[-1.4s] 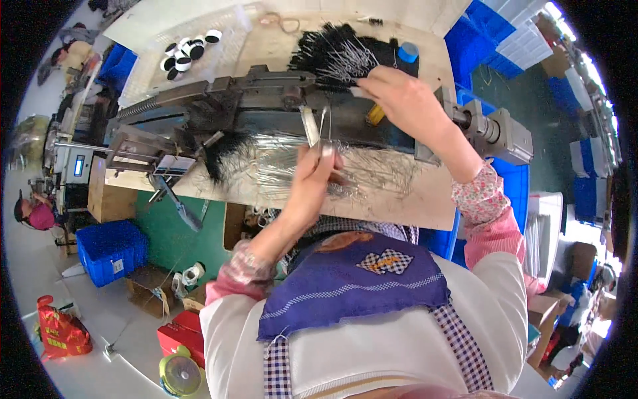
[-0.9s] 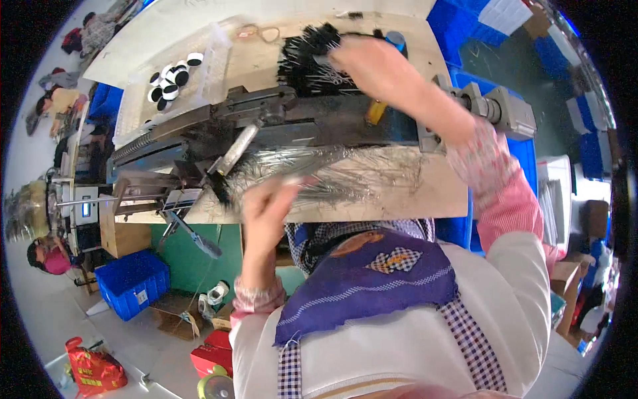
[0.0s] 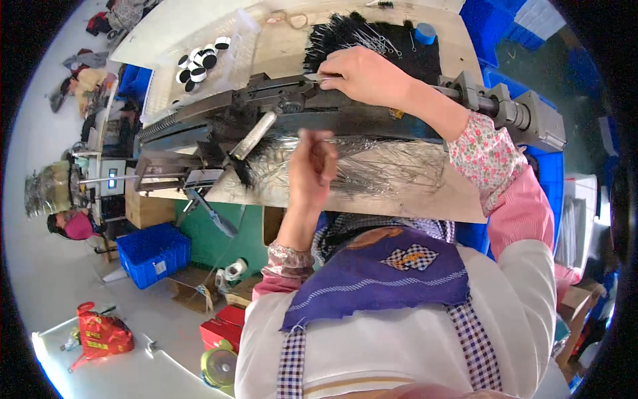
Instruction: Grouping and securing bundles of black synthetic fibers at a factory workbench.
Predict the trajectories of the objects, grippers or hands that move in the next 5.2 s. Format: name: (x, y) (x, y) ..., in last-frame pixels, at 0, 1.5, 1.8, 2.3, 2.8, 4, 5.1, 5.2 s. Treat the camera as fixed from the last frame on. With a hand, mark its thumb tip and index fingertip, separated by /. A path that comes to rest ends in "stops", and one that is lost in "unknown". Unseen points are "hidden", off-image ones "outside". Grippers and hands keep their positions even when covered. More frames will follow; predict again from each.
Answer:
small yellow bristle holder: (397, 113) hidden (402, 110) (397, 117) (395, 136) (354, 83) (335, 85) (336, 85)
small flat gray metal plate: (319, 77) (357, 108) (399, 99) (394, 103) hidden (357, 50) (352, 80) (344, 73)
white-handled clamp lever: (254, 136) (326, 131) stops
folded wire brush stem: (307, 79) (348, 87) stops
tuft of black fibers: hidden hidden (253, 148) (319, 101) (353, 82) (348, 80) (338, 84) (338, 86)
left hand: (304, 133)/(326, 136) (326, 140)/(325, 146) (238, 149)/(256, 151) (319, 108)/(335, 124) (359, 84)/(368, 97) (338, 79)/(369, 86) (309, 94)/(350, 80) (309, 95)/(350, 81)
right hand: (326, 85)/(326, 76) (369, 109)/(350, 96) (414, 104)/(406, 94) (406, 107)/(408, 108) (402, 123)/(403, 116) (354, 70)/(348, 70) (367, 80)/(357, 75) (361, 72)/(351, 67)

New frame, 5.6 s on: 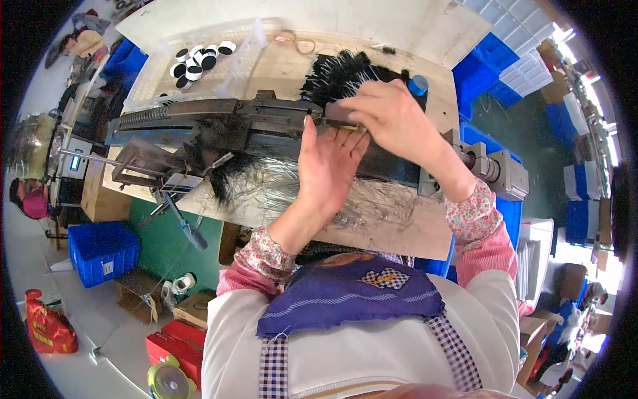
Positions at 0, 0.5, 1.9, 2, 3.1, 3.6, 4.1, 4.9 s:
small yellow bristle holder: (342, 124) (336, 119) (375, 155) (375, 155) (375, 155) (375, 155) (375, 155) (361, 146)
small flat gray metal plate: (339, 113) hidden (471, 178) (471, 174) (369, 144) (358, 129) (348, 114) (363, 170)
blue-handled cutter lever: (194, 235) (194, 235) (155, 247) (182, 231) (194, 236) stops
folded wire brush stem: (341, 123) (341, 123) (341, 123) (341, 123) (359, 124) (371, 109) hidden hidden
folded wire brush stem: hidden hidden (436, 182) (417, 189) (225, 167) (387, 135) (325, 112) (354, 121)
tuft of black fibers: (338, 122) (334, 120) (345, 117) (346, 116) (352, 124) hidden hidden hidden
left hand: (308, 117)/(353, 116) (305, 116)/(334, 135) (164, 242)/(138, 243) (195, 223)/(163, 223) (216, 153)/(222, 145) (381, 142)/(380, 150) (304, 164)/(308, 155) (214, 172)/(238, 184)
right hand: (356, 114)/(349, 105) (359, 136)/(354, 115) (452, 175)/(453, 166) (455, 170)/(453, 162) (381, 148)/(380, 139) (384, 123)/(385, 110) (342, 116)/(341, 104) (360, 158)/(362, 144)

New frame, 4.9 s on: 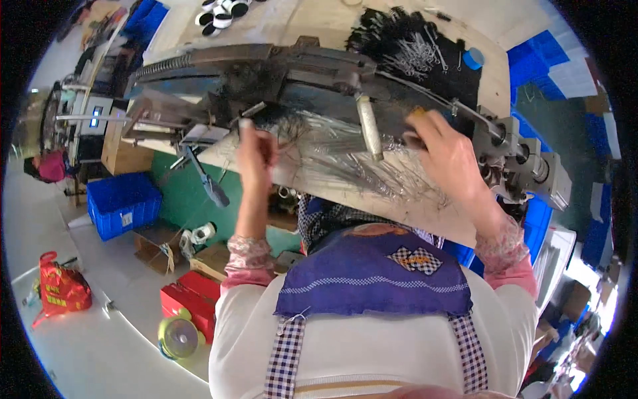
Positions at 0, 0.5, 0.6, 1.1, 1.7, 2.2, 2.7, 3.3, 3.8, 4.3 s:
small yellow bristle holder: (417, 114) (440, 168) (446, 177) (501, 161) (503, 180) (407, 63) (405, 80) (406, 90) (397, 81) (393, 74)
small flat gray metal plate: (414, 141) (441, 156) (456, 156) (527, 158) (528, 183) (482, 113) (423, 57) (418, 74) (397, 72) (399, 83)
tuft of black fibers: hidden (306, 110) (442, 118) (438, 137) (439, 98) (412, 80) (411, 81) (415, 83) (399, 79) (390, 73)
left hand: (243, 124)/(270, 138) (303, 112)/(318, 115) (436, 122)/(434, 144) (414, 149)/(416, 141) (435, 98)/(437, 115) (407, 82)/(416, 98) (399, 77)/(427, 91) (366, 72)/(430, 79) (353, 65)/(408, 71) (356, 76)/(405, 76)
right hand: (412, 127)/(417, 111) (439, 156)/(451, 149) (443, 168)/(456, 158) (510, 145)/(509, 139) (512, 166)/(511, 162) (426, 66)/(412, 54) (418, 76)/(406, 69) (440, 82)/(433, 72) (420, 78)/(411, 69) (425, 91)/(417, 81)

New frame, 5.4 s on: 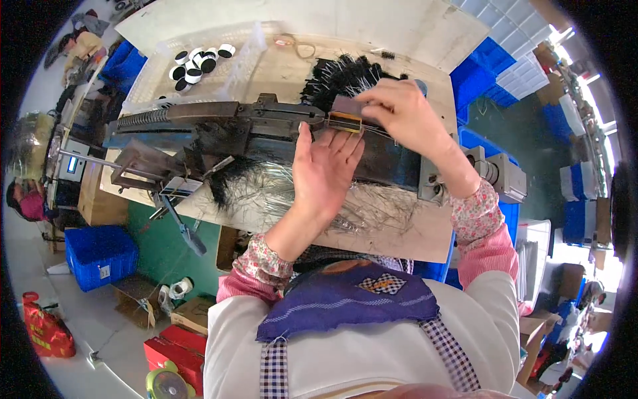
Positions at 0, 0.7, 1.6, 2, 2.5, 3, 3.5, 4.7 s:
small yellow bristle holder: (345, 123) (339, 121) (375, 150) stops
small flat gray metal plate: (348, 107) hidden (385, 232) (471, 200) (400, 178) (319, 163) (375, 142) (347, 117)
blue-handled cutter lever: (192, 240) (192, 240) (192, 240) (147, 250) (190, 245) stops
folded wire brush stem: (347, 123) (347, 123) (347, 123) (347, 123) (347, 123) (347, 123) (361, 123) hidden
folded wire brush stem: hidden hidden (369, 220) (423, 212) (348, 201) (335, 176) (323, 155) (336, 117)
left hand: (301, 123)/(347, 121) (296, 124)/(341, 122) (317, 235)/(323, 200) (155, 246)/(130, 244) (333, 229)/(338, 232) (204, 231)/(220, 237) (290, 160)/(284, 158) (318, 116)/(324, 115)
right hand: (368, 112)/(362, 103) (371, 132)/(365, 116) (385, 236)/(384, 224) (448, 192)/(450, 187) (365, 180)/(362, 171) (316, 163)/(315, 137) (391, 143)/(378, 130) (348, 124)/(344, 112)

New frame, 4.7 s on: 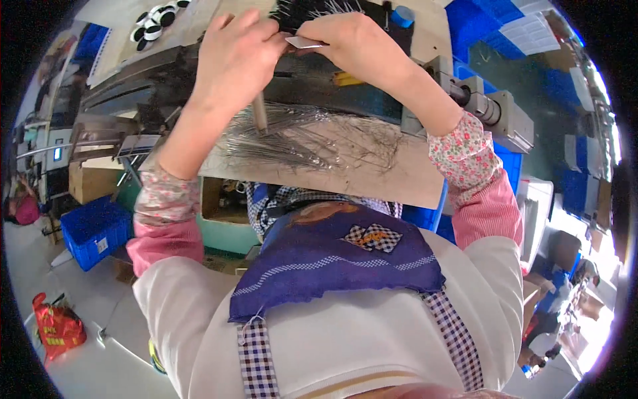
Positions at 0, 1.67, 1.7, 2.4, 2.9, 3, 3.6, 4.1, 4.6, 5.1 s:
small yellow bristle holder: (347, 79) hidden hidden hidden (325, 30) (304, 55) stops
small flat gray metal plate: (305, 42) (350, 76) (350, 76) (332, 46) (315, 20) (314, 22) (311, 34) (309, 46) stops
folded wire brush stem: (285, 41) (306, 46) stops
tuft of black fibers: hidden (181, 129) (180, 127) (356, 62) (306, 48) (310, 50) (304, 53) stops
left hand: (269, 45)/(278, 42) (176, 129)/(195, 132) (170, 126)/(189, 128) (360, 67)/(361, 85) (308, 53)/(320, 65) (310, 56)/(322, 68) (264, 46)/(331, 43) (258, 57)/(312, 48) (259, 49)/(314, 44) (251, 55)/(307, 49)
right hand: (306, 49)/(301, 37) (354, 90)/(346, 69) (356, 81)/(350, 59) (354, 96)/(355, 89) (344, 29)/(327, 17) (324, 49)/(311, 43) (336, 24)/(324, 12) (329, 44)/(324, 37) (336, 43)/(328, 37) (335, 45)/(327, 38)

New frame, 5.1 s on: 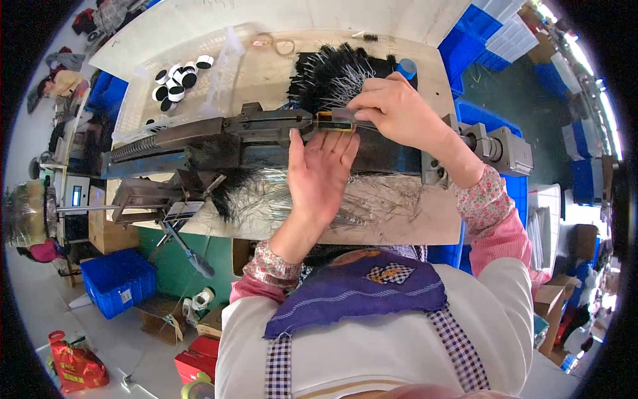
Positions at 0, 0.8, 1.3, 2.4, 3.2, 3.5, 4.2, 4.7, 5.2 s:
small yellow bristle holder: (335, 122) (325, 119) (349, 131) (376, 148) stops
small flat gray metal plate: (343, 116) (377, 166) (393, 193) (424, 190) (380, 129) (366, 135) (375, 47) (359, 122) (370, 117)
white-handled clamp lever: (316, 176) (316, 176) (316, 176) (316, 176) (333, 150) (249, 169) stops
folded wire brush stem: (339, 122) (339, 122) (339, 122) (339, 122) (354, 125) (344, 116) (370, 49) hidden hidden
folded wire brush stem: hidden hidden hidden (393, 192) (337, 151) (266, 147) (381, 165) (345, 125) (354, 118)
tuft of black fibers: (333, 122) (325, 122) (351, 127) (351, 127) (345, 118) (340, 115) hidden hidden hidden
left hand: (291, 129)/(338, 120) (284, 129)/(331, 122) (327, 140)/(345, 134) (317, 232)/(279, 184) (341, 160)/(353, 176) (299, 174)/(326, 167) (369, 177)/(368, 180) (336, 132)/(330, 133) (340, 124)/(337, 118)
right hand: (362, 115)/(354, 109) (355, 138)/(356, 129) (401, 199)/(396, 183) (438, 188)/(423, 177) (400, 128)/(378, 116) (386, 131)/(373, 121) (383, 62)/(386, 61) (365, 129)/(365, 119) (373, 126)/(376, 117)

